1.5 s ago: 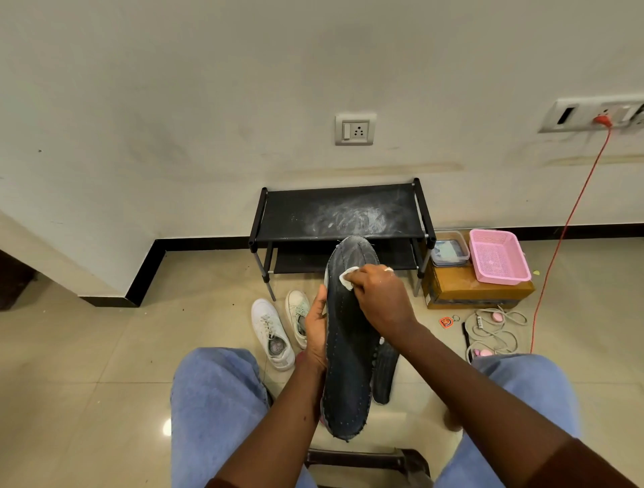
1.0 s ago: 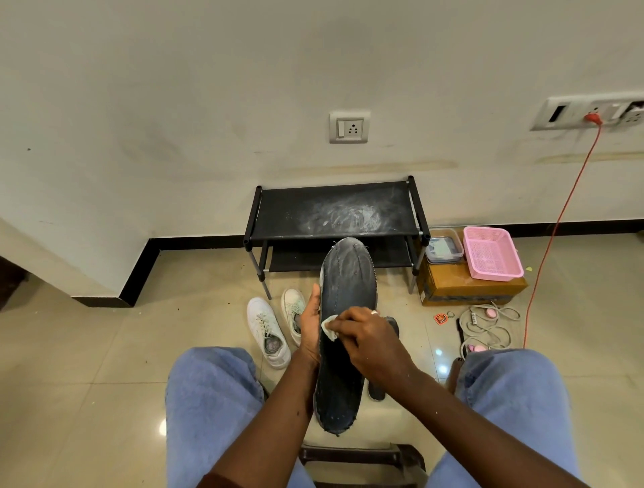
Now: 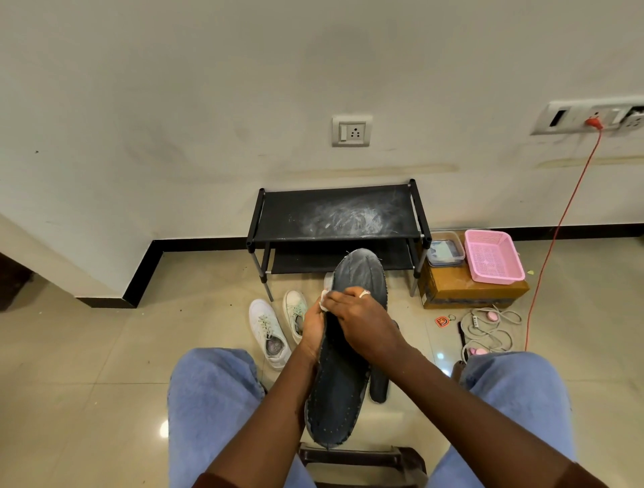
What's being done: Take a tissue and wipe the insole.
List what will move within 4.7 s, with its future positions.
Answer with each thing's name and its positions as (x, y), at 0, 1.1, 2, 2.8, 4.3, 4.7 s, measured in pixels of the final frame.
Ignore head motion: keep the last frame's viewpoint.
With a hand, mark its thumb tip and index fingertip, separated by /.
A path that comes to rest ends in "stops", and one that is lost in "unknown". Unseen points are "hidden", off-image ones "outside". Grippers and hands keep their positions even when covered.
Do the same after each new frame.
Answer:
black insole: (342, 349) (345, 352) (342, 358) (351, 371) (341, 380) (359, 377)
white tissue: (325, 300) (334, 275) (344, 262) (318, 296) (362, 280) (368, 273)
left hand: (329, 298)/(340, 296) (330, 291)/(365, 294) (319, 285)/(360, 291) (309, 272)/(358, 283) (344, 277)/(352, 277) (348, 298)/(352, 297)
right hand: (335, 318)/(321, 311) (345, 297)/(337, 281) (354, 272)/(342, 261) (331, 300)/(323, 297) (373, 281)/(365, 269) (371, 275)/(370, 266)

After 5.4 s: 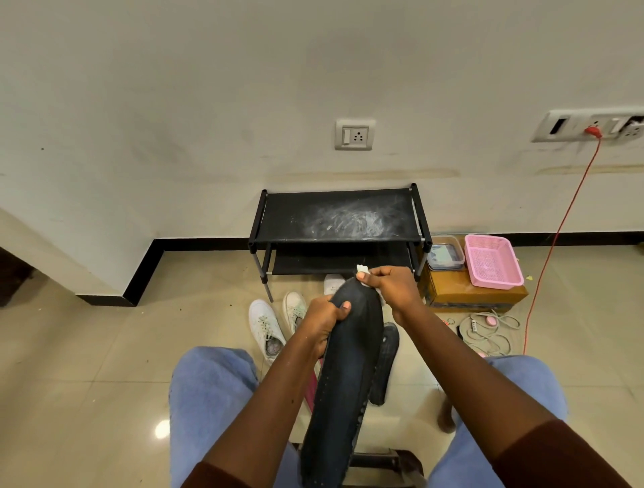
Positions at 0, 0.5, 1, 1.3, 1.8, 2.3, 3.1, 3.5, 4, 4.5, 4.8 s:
black insole: (345, 377) (350, 370) (354, 369) (357, 370) (363, 362) (361, 373) (352, 361) (356, 364) (352, 362) stops
white tissue: (362, 273) (375, 280) (377, 311) (376, 329) (362, 271) (333, 316) (346, 317) (347, 284) (341, 313) (331, 288) (324, 299)
left hand: (352, 308)/(357, 302) (344, 295)/(348, 293) (340, 296)/(344, 292) (337, 297)/(342, 295) (332, 290)/(351, 291) (317, 283)/(350, 287) (315, 281)/(351, 285) (317, 289)/(356, 293) (314, 287)/(353, 292) (306, 279)/(351, 284) (314, 281)/(354, 286)
right hand: (355, 274)/(358, 279) (370, 282)/(367, 278) (374, 322)/(373, 319) (364, 332)/(368, 330) (367, 277)/(360, 260) (346, 316)/(333, 305) (348, 317)/(342, 300) (348, 289)/(343, 275) (346, 314)/(337, 300) (345, 305)/(326, 277) (335, 305)/(323, 287)

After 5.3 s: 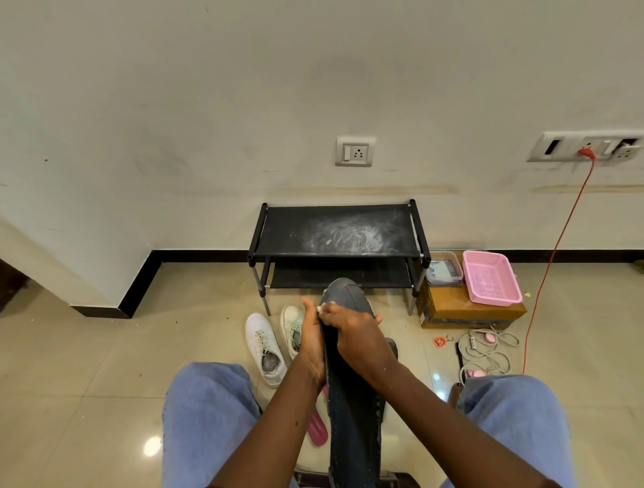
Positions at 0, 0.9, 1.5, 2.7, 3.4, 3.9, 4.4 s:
black insole: (352, 384) (352, 382) (340, 378) (338, 374) (338, 367) (333, 358) (343, 366)
white tissue: (322, 310) (346, 279) (315, 299) (327, 292) (338, 277) (320, 319) (347, 270)
left hand: (313, 297)/(355, 308) (329, 300)/(363, 301) (303, 291)/(342, 299) (307, 296)/(351, 302) (327, 295)/(361, 301) (307, 293)/(344, 301) (324, 298)/(364, 304)
right hand: (338, 319)/(321, 304) (346, 296)/(349, 269) (331, 318)/(313, 292) (344, 305)/(324, 284) (340, 292)/(335, 271) (332, 333)/(319, 323) (355, 274)/(349, 264)

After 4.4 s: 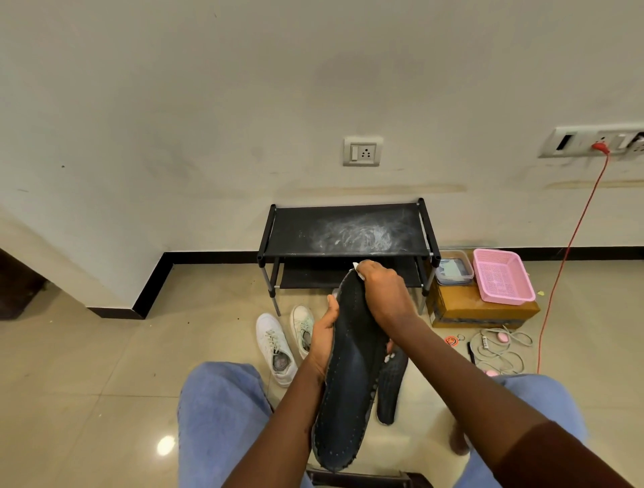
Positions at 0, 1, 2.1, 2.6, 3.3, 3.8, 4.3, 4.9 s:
black insole: (354, 364) (357, 362) (351, 355) (346, 353) (341, 348) (365, 346) (348, 335) (349, 328)
white tissue: (357, 269) (355, 282) (358, 290) (346, 305) (333, 320) (370, 292) (344, 321) (348, 317)
left hand: (334, 297)/(375, 303) (336, 298)/(375, 302) (329, 295)/(367, 303) (326, 293)/(362, 304) (319, 291)/(352, 298) (349, 295)/(378, 305) (332, 291)/(358, 309) (321, 282)/(365, 293)
right hand: (365, 273)/(359, 263) (365, 284)/(361, 258) (359, 299)/(362, 275) (356, 310)/(347, 283) (337, 324)/(328, 299) (370, 300)/(372, 286) (347, 321)/(343, 294) (358, 318)/(348, 298)

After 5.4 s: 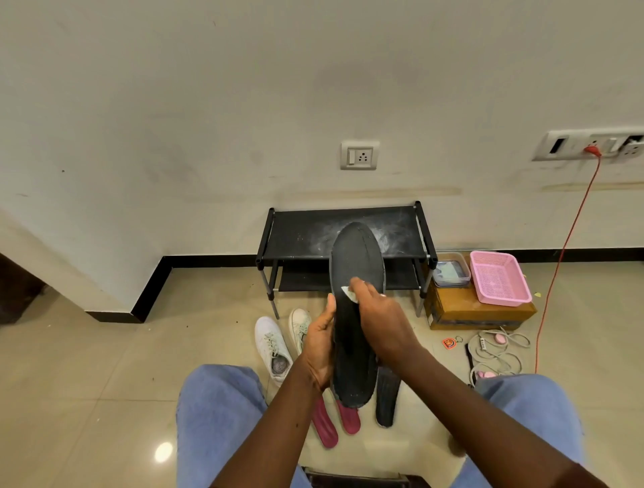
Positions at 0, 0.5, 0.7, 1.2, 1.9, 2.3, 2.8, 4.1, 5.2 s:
black insole: (352, 316) (349, 310) (345, 313) (340, 302) (340, 294) (325, 293) (327, 295) (354, 303) (345, 301)
white tissue: (349, 294) (332, 345) (334, 352) (346, 312) (331, 325) (326, 357) (333, 359) (333, 320) (333, 328)
left hand: (336, 297)/(373, 303) (320, 292)/(368, 299) (321, 295)/(366, 301) (321, 299)/(358, 302) (318, 290)/(359, 294) (304, 289)/(349, 286) (306, 293)/(352, 292) (323, 303)/(346, 308) (321, 287)/(359, 296)
right hand: (348, 311)/(350, 281) (332, 356)/(325, 327) (333, 367)/(328, 336) (351, 313)/(346, 293) (335, 319)/(330, 298) (335, 359)/(325, 333) (343, 373)/(335, 344) (334, 316)/(331, 297) (338, 324)/(336, 310)

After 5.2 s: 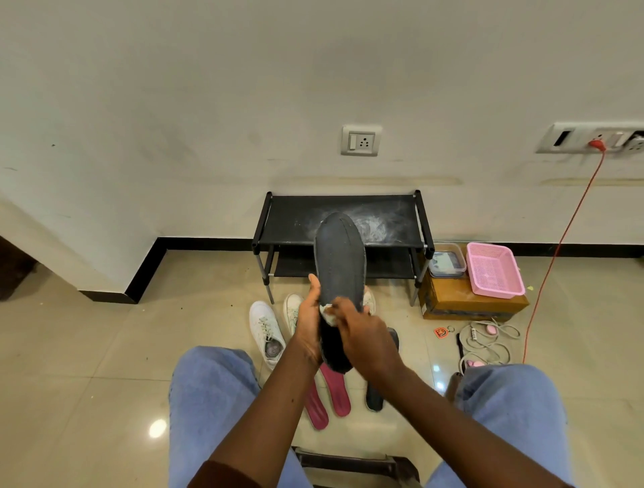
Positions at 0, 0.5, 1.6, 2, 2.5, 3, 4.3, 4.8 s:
black insole: (341, 288) (338, 289) (346, 297) (347, 302) (332, 329) (340, 336) (342, 340) (346, 344)
white tissue: (328, 314) (346, 287) (358, 279) (359, 285) (341, 321) (354, 270) (333, 275) hidden
left hand: (317, 273)/(355, 283) (319, 281)/(353, 286) (329, 289)/(358, 295) (327, 282)/(362, 290) (319, 275)/(349, 283) (334, 282)/(350, 287) (332, 279)/(357, 287) (316, 276)/(367, 281)
right hand: (333, 310)/(332, 297) (354, 285)/(353, 271) (364, 278)/(360, 263) (366, 285)/(363, 268) (347, 317)/(340, 298) (362, 271)/(357, 259) (342, 277)/(327, 259) (359, 264)/(344, 245)

